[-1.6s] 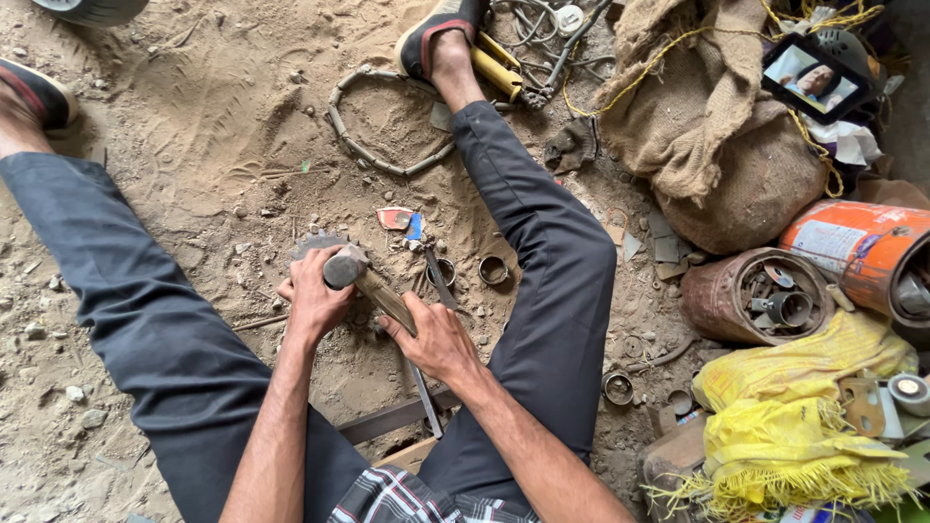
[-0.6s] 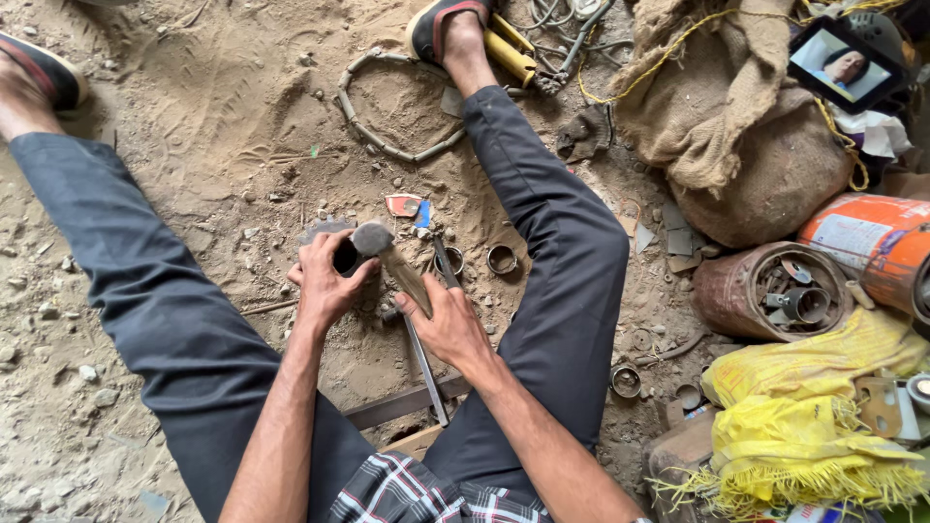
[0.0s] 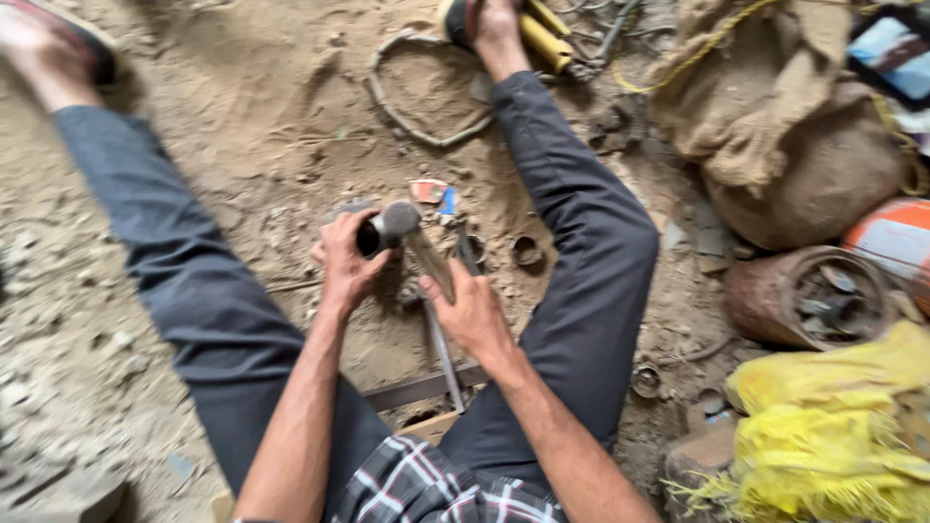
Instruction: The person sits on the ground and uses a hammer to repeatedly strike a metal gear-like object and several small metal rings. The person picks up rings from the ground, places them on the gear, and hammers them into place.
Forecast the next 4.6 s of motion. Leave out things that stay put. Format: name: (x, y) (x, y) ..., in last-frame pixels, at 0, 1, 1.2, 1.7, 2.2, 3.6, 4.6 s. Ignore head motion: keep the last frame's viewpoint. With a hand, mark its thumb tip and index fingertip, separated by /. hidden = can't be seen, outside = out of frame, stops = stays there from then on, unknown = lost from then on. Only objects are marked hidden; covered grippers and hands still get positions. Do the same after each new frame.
wooden-handled hammer: (417, 245) (411, 260) (395, 258) (402, 256) (401, 255) (409, 254) (432, 247)
right hand: (426, 280)/(440, 280) (411, 288)/(424, 286) (402, 294)/(421, 296) (407, 293)/(428, 299) (407, 292)/(426, 300) (416, 288)/(431, 294) (430, 280)/(443, 281)

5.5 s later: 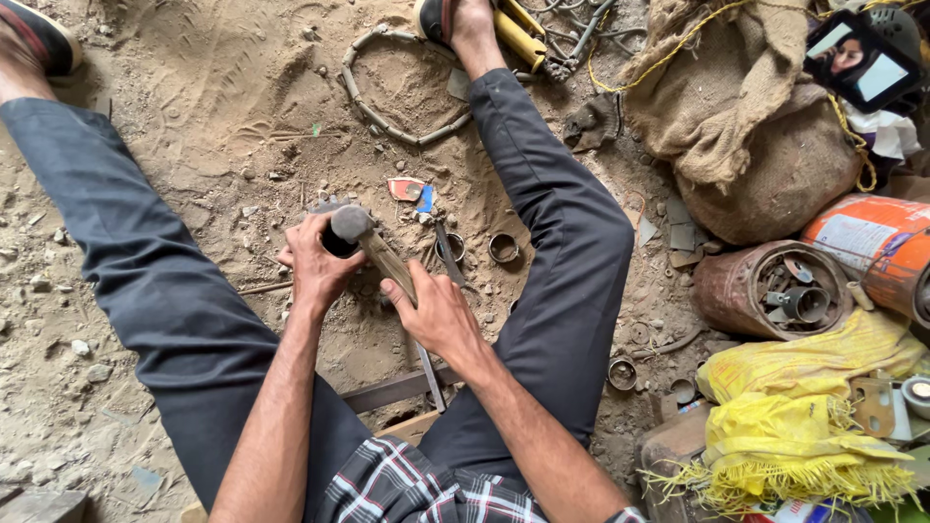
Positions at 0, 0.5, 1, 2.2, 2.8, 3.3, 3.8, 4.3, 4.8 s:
wooden-handled hammer: (373, 247) (380, 243) (403, 235) (391, 250) (382, 245) (379, 247) (375, 246) (385, 238) (383, 235)
left hand: (370, 253)/(345, 220) (365, 257)/(344, 217) (362, 253)/(346, 217) (356, 235)/(324, 203) (368, 244)/(335, 197) (374, 242)/(332, 193) (372, 239)/(338, 195) (378, 244)/(344, 197) (373, 240)/(351, 204)
right hand: (386, 285)/(405, 286) (389, 278)/(403, 284) (407, 271)/(412, 281) (399, 281)/(414, 280) (389, 280)/(403, 274) (387, 280)/(405, 286) (386, 281)/(405, 285) (394, 276)/(405, 269) (394, 272)/(411, 273)

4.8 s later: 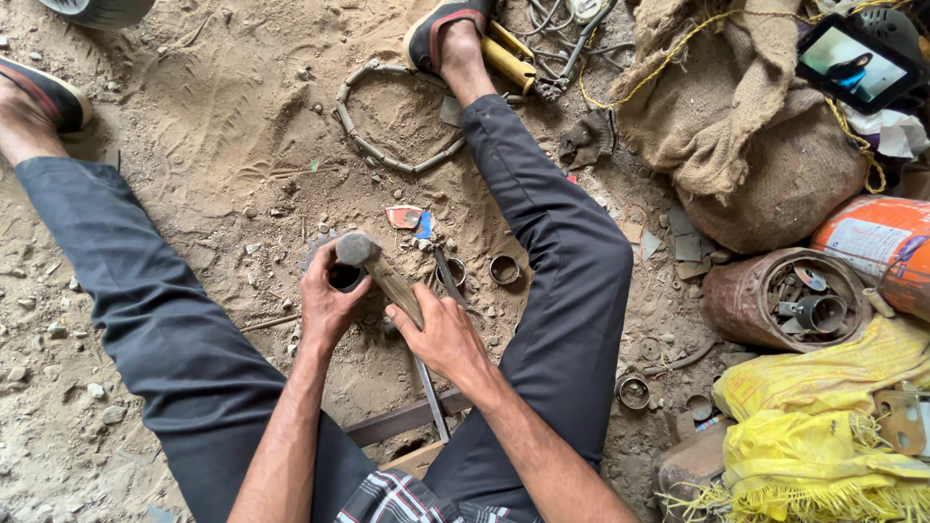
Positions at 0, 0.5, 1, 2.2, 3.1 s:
left hand: (372, 274)/(349, 241) (371, 275)/(352, 245) (370, 270)/(350, 243) (369, 273)/(329, 238) (368, 279)/(331, 236)
right hand: (392, 308)/(409, 307) (393, 312)/(407, 309) (390, 304)/(411, 309) (389, 313)/(407, 317) (377, 322)/(400, 325)

